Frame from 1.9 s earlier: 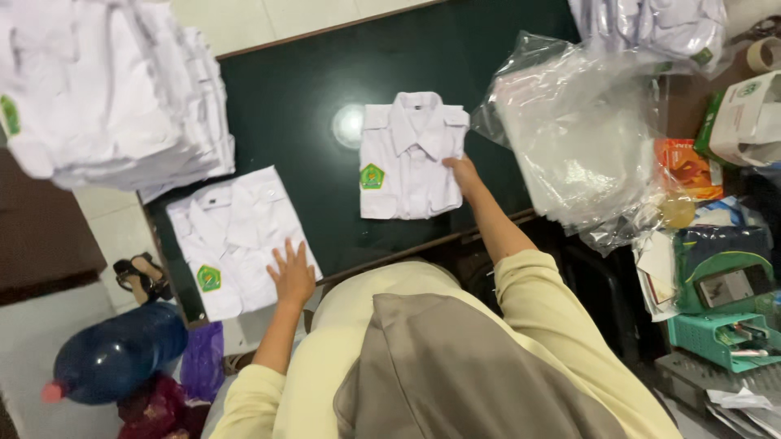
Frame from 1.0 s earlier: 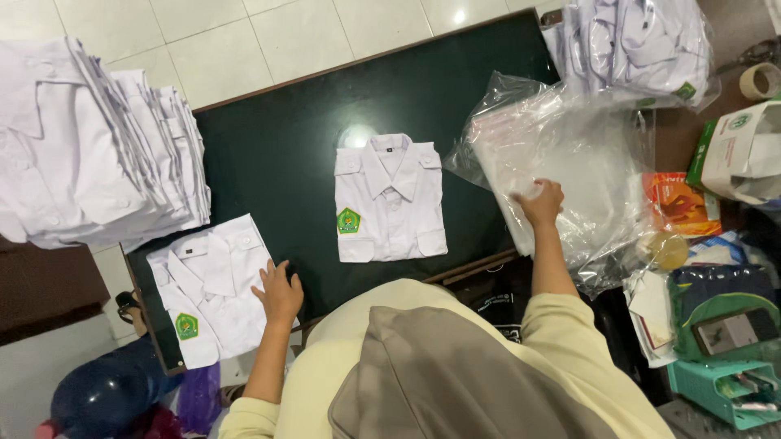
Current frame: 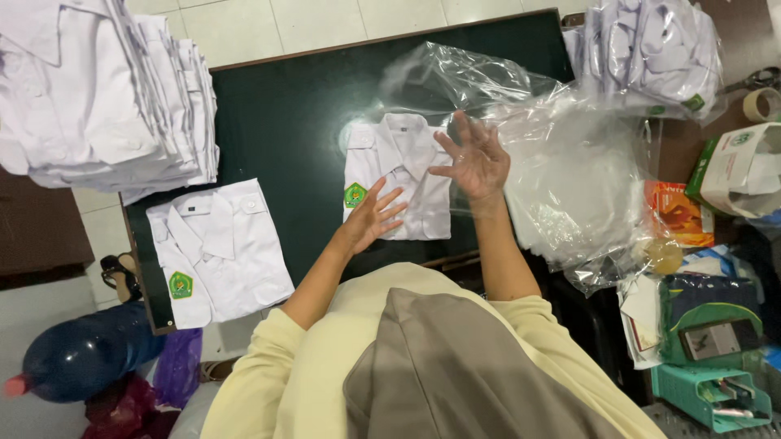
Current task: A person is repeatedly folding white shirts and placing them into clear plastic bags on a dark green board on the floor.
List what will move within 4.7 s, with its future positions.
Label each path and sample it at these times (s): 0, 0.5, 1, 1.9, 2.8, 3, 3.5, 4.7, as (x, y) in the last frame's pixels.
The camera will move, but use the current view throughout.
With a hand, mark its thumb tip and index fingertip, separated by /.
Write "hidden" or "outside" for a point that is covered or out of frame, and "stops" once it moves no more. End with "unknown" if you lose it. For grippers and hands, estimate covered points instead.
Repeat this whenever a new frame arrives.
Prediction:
folded white shirt with green badge: (398, 179) (398, 179) (398, 179) (397, 181) (423, 192) (420, 191) (419, 190) (424, 205)
clear plastic bag: (470, 116) (414, 129) (392, 142) (242, 229) (270, 214) stops
left hand: (374, 195)/(382, 182) (374, 198)/(378, 192) (331, 190)/(333, 193) (199, 250)/(197, 251) (373, 235)/(353, 221) (388, 213)/(374, 216) (395, 227)/(377, 232) (394, 252)/(390, 255)
right hand: (495, 135)/(488, 140) (463, 137)/(463, 145) (488, 129)/(442, 126) (409, 187)/(458, 173) (445, 176)/(465, 166) (452, 176)/(476, 168) (458, 185)/(465, 188) (473, 221)/(475, 219)

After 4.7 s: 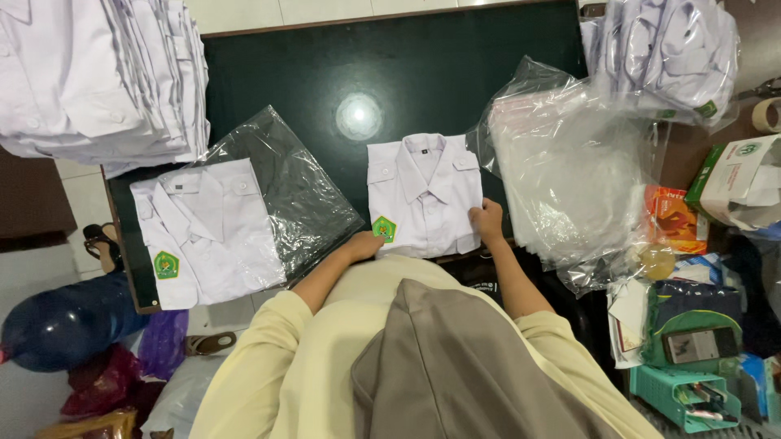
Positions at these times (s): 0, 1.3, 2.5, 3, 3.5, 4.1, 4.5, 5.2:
folded white shirt with green badge: (423, 198) (430, 206) (412, 180) stops
left hand: (391, 245)/(386, 247) (375, 239)/(371, 243) (392, 213)/(391, 207) (408, 143)/(401, 120) (401, 140)/(401, 144) (404, 139)/(399, 140) (367, 123)/(357, 131) (361, 125)/(359, 135)
right hand: (473, 219)/(475, 217) (467, 234)/(475, 218) (434, 172)/(440, 163) (411, 131)/(413, 120) (420, 127)/(423, 128) (420, 132)/(428, 133) (467, 116)/(472, 123) (456, 125)/(459, 133)

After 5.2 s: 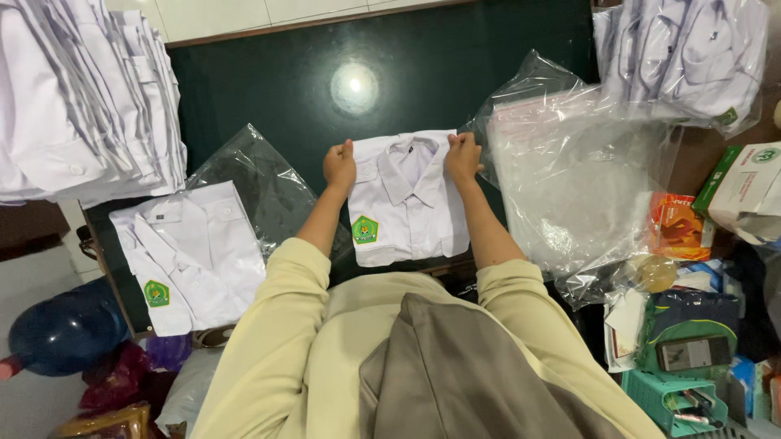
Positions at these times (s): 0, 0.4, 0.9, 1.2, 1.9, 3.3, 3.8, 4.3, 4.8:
folded white shirt with green badge: (406, 199) (407, 199) (408, 193) (408, 190) (404, 189) (405, 200) (396, 213) (423, 209) (441, 210)
clear plastic bag: (246, 210) (246, 210) (246, 210) (246, 210) (246, 210) (246, 210) (246, 210) (258, 219) (289, 186)
left hand: (351, 142)/(349, 150) (359, 150)/(366, 140) (364, 142)/(363, 144) (357, 131)/(356, 119) (398, 171)/(397, 136) (395, 205)/(356, 195) (405, 216)/(372, 205) (353, 292)/(348, 243) (324, 260)/(325, 249)
right hand: (454, 137)/(457, 145) (451, 137)/(468, 129) (450, 131)/(462, 118) (453, 121)/(460, 107) (401, 162)/(410, 128) (418, 204)/(444, 201) (391, 251)/(406, 220) (421, 226)/(429, 207) (438, 227)/(451, 208)

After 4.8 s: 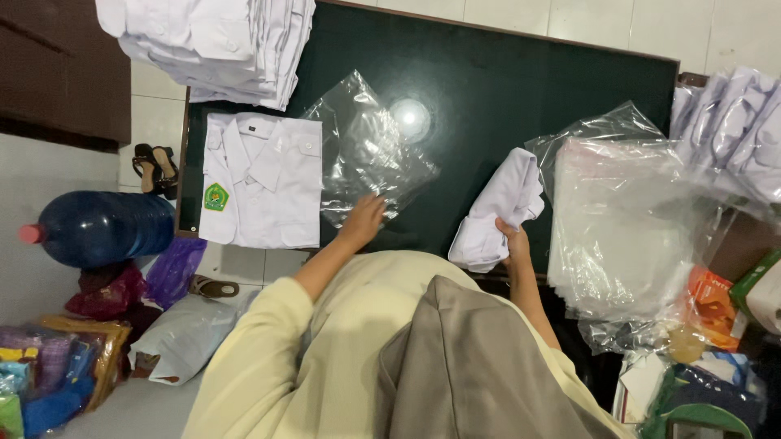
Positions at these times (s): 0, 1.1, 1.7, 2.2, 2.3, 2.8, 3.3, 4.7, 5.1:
folded white shirt with green badge: (500, 211) (462, 210) (459, 202) (472, 181) (470, 182) (455, 193) (455, 187) (529, 167) (471, 166)
clear plastic bag: (364, 152) (375, 155) (418, 148) (472, 130) (462, 130) (433, 143) (437, 146) (529, 159) (468, 164)
left hand: (383, 217)/(385, 210) (410, 188)/(418, 172) (460, 227)/(477, 207) (479, 243)/(499, 229) (480, 242)/(504, 229) (474, 210)/(493, 181) (487, 238)/(501, 227) (493, 228)/(479, 188) (442, 197)/(443, 211)
right hand: (495, 223)/(508, 214) (468, 229)/(466, 220) (468, 225)/(466, 210) (464, 213)/(483, 196) (463, 212)/(485, 193) (452, 213)/(462, 209) (460, 213)/(470, 204) (532, 173)/(527, 176) (475, 173)/(479, 160)

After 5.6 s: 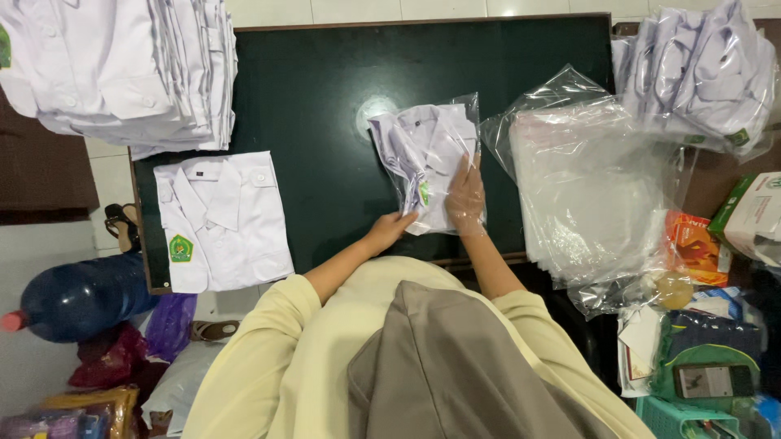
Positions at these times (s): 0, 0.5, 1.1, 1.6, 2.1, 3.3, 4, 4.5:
folded white shirt with green badge: (426, 167) (429, 171) (424, 173) (426, 173) (421, 172) (423, 180) (416, 142) (407, 142)
clear plastic bag: (428, 165) (430, 168) (424, 171) (426, 171) (421, 170) (423, 179) (416, 141) (407, 144)
left hand: (422, 220)/(414, 222) (414, 224)/(402, 225) (406, 220)/(385, 220) (396, 208)/(387, 214) (396, 210)/(382, 214) (397, 223)/(381, 204) (444, 193)/(415, 179) (390, 220)/(366, 199)
right hand: (459, 180)/(469, 158) (414, 196)/(416, 170) (377, 176)/(373, 152) (382, 168)/(381, 152) (376, 173)/(374, 146) (417, 251)/(402, 222) (400, 218)/(411, 182) (443, 221)/(447, 221)

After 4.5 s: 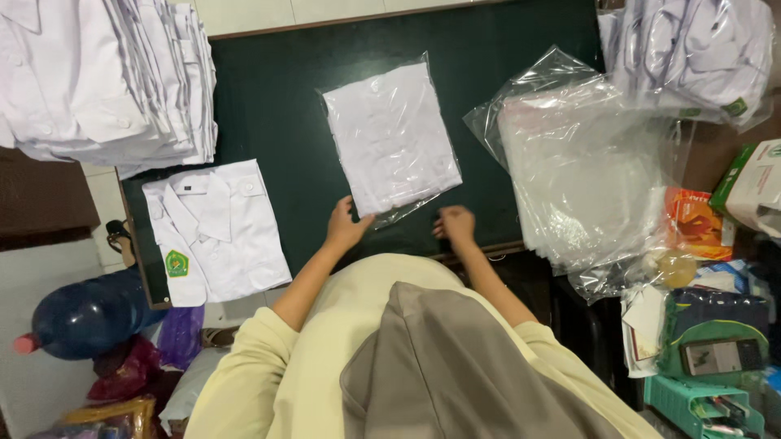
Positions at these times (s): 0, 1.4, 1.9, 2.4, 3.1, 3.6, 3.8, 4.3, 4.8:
folded white shirt with green badge: (390, 139) (373, 146) (361, 142) stops
clear plastic bag: (390, 141) (373, 154) (361, 146) stops
left hand: (379, 221)/(353, 201) (305, 190)/(298, 187) (339, 240)/(317, 225) (349, 224)/(343, 209) (397, 187)/(402, 174) (406, 200)/(410, 180) (415, 220)/(417, 198) (368, 219)/(373, 203) (347, 234)/(351, 229)
right hand: (433, 217)/(438, 216) (455, 154)/(464, 166) (431, 196)/(432, 195) (422, 186)/(426, 184) (415, 190)/(422, 177) (429, 187)/(429, 183) (437, 201)/(436, 187) (433, 191)/(433, 187) (429, 201)/(428, 202)

